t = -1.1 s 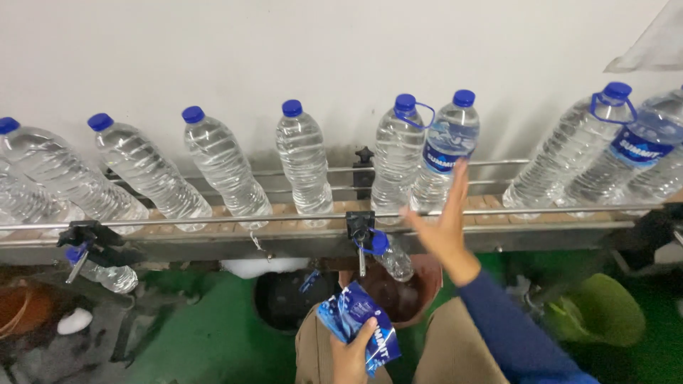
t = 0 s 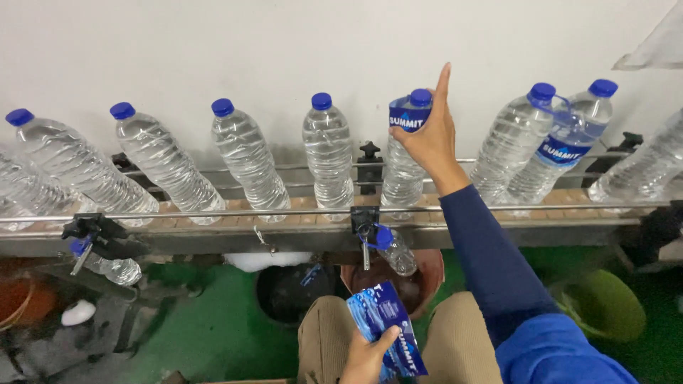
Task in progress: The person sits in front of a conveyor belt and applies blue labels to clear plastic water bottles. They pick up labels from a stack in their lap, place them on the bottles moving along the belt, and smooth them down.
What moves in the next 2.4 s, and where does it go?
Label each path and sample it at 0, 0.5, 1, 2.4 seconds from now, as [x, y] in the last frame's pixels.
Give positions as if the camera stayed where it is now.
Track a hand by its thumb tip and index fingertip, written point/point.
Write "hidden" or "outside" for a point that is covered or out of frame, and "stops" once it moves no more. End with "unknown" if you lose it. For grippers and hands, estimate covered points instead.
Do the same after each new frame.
stack of blue labels: [386, 329] [375, 326] [331, 318] [364, 321]
blue Summit sleeve label: [409, 116] [463, 120] [510, 138] [510, 138]
blue Summit sleeve label: hidden hidden [364, 308] [472, 143]
left hand: [395, 322]/[387, 310] [388, 319]/[377, 308] [367, 311]/[346, 302] [381, 312]/[351, 308]
right hand: [392, 130]/[451, 64] [441, 127]/[526, 81] [370, 317]/[364, 296] [396, 257]/[415, 196]

